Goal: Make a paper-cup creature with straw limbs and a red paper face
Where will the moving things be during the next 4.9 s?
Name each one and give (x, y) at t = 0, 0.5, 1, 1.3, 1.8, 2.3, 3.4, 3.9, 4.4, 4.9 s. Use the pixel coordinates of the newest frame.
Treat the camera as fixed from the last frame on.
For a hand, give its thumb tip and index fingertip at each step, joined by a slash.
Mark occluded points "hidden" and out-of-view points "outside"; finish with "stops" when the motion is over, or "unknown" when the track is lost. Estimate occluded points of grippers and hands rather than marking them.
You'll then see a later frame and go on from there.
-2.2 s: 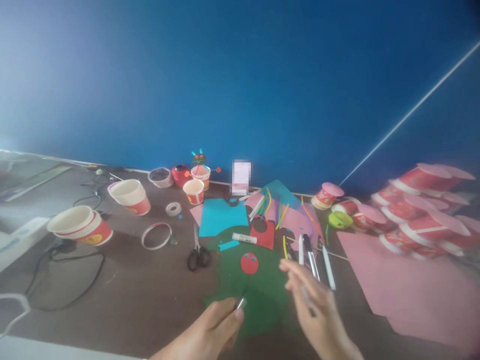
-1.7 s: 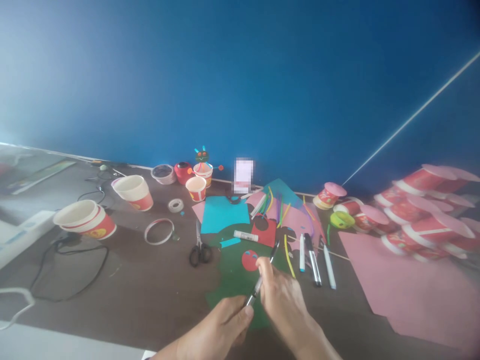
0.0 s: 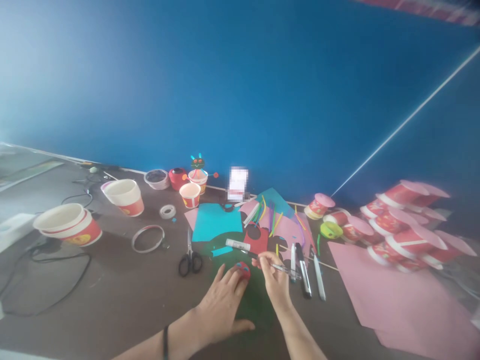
left hand: (256, 333)/(252, 279) (255, 326)/(253, 280) (253, 326)/(254, 281) (256, 324)/(254, 282) (255, 321)/(253, 281) stops
right hand: (265, 257)/(261, 258) (261, 257)/(259, 267) (256, 258)/(253, 268) (255, 259)/(252, 268) (255, 258)/(252, 268) (256, 258)/(253, 268) (259, 257)/(256, 267) stops

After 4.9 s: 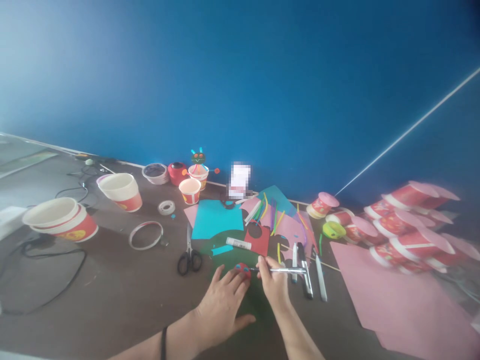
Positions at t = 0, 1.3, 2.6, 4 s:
pen cap: (299, 270) (299, 273) (291, 269) (290, 278)
right hand: (261, 258)/(258, 269) (258, 258)/(255, 267) (255, 256)/(251, 266) (251, 260)/(249, 270)

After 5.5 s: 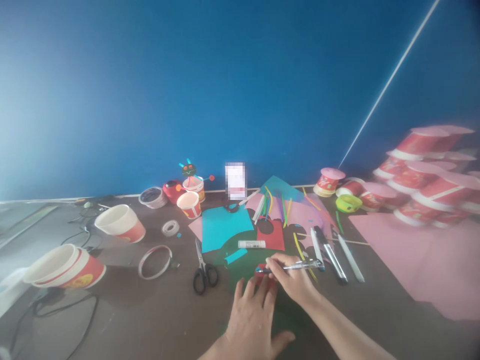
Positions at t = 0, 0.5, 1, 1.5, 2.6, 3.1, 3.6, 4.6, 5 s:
black and clear pen: (288, 267) (292, 266) (295, 260) (300, 258) (301, 294) (287, 305) (341, 276) (296, 269) (286, 273)
pen cap: (311, 263) (318, 263) (318, 253) (326, 259) (302, 318) (289, 333) (283, 308) (276, 276) (270, 283)
left hand: (295, 337)/(279, 282) (294, 337)/(278, 282) (293, 336)/(279, 284) (293, 334)/(281, 285) (291, 306)/(293, 323) (292, 323)/(299, 355) unknown
right hand: (268, 259)/(266, 269) (272, 255)/(270, 266) (277, 250)/(276, 264) (283, 246)/(281, 256) (292, 268)/(282, 254) (280, 279)/(280, 285) (319, 252)/(312, 256) (293, 250)/(284, 271) (283, 257)/(276, 279)

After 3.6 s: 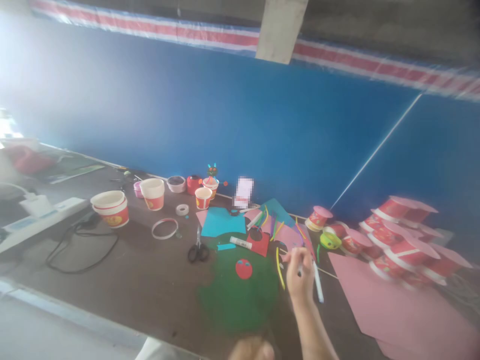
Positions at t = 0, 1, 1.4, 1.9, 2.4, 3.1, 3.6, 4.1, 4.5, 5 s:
black and clear pen: (300, 270) (270, 260) (262, 264) (320, 257) (316, 273) (305, 268) stops
pen cap: (253, 279) (253, 265) (248, 267) (312, 244) (313, 259) hidden hidden hidden hidden hidden
small pink paper scrap: hidden hidden hidden hidden hidden (297, 256) (239, 246) stops
right hand: (290, 249)/(285, 255) (272, 247)/(261, 261) (263, 249)/(253, 264) (308, 249)/(312, 241) (309, 272)/(310, 263) (297, 257)/(298, 261) (240, 241)/(241, 244) (240, 245)/(239, 240) (240, 246)/(241, 250) (240, 245)/(240, 249)

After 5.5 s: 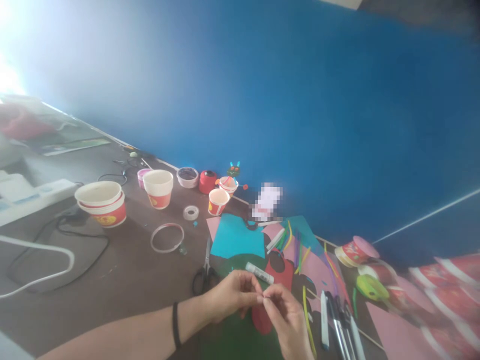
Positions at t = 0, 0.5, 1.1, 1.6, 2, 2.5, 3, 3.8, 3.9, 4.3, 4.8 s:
small pink paper scrap: (263, 298) (295, 288) (329, 276) hidden hidden hidden hidden hidden hidden hidden hidden
left hand: (269, 299)/(262, 299) (268, 318)/(264, 317) (267, 301)/(262, 308) (266, 303)/(261, 313) (266, 304)/(261, 313) (266, 304)/(261, 313) (267, 304)/(262, 313) (268, 299)/(260, 309) (267, 293)/(259, 303) (256, 272)/(255, 285) (258, 273)/(256, 286)
right hand: (266, 297)/(265, 301) (352, 289)/(356, 292) (326, 281)/(325, 273) (324, 284)/(315, 276) (322, 285)/(315, 280) (312, 284)/(311, 284) (324, 293)/(318, 290) (330, 287)/(322, 281) (334, 287)/(327, 280) (375, 299)/(370, 289) (374, 312)/(365, 309)

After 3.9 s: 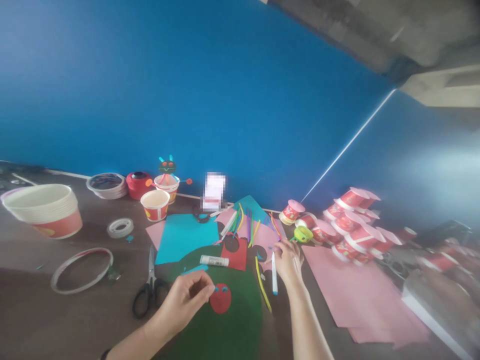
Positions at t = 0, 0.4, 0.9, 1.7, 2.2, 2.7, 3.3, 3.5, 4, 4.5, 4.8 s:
left hand: (215, 283)/(210, 297) (203, 268)/(206, 280) (204, 268)/(206, 281) (206, 270)/(207, 282) (206, 272)/(208, 286) (210, 279)/(210, 287) (220, 345)/(212, 343) outside/(213, 354) (217, 304)/(221, 297) (223, 314)/(217, 291) (224, 312)/(222, 286)
right hand: (277, 250)/(273, 246) (303, 246)/(300, 240) (304, 255)/(300, 256) (292, 251)/(289, 251) (273, 250)/(270, 241) (236, 272)/(231, 270) (230, 277)/(226, 282) (230, 276)/(227, 280) (230, 276)/(227, 279) (230, 276)/(226, 280) (229, 279)/(226, 284)

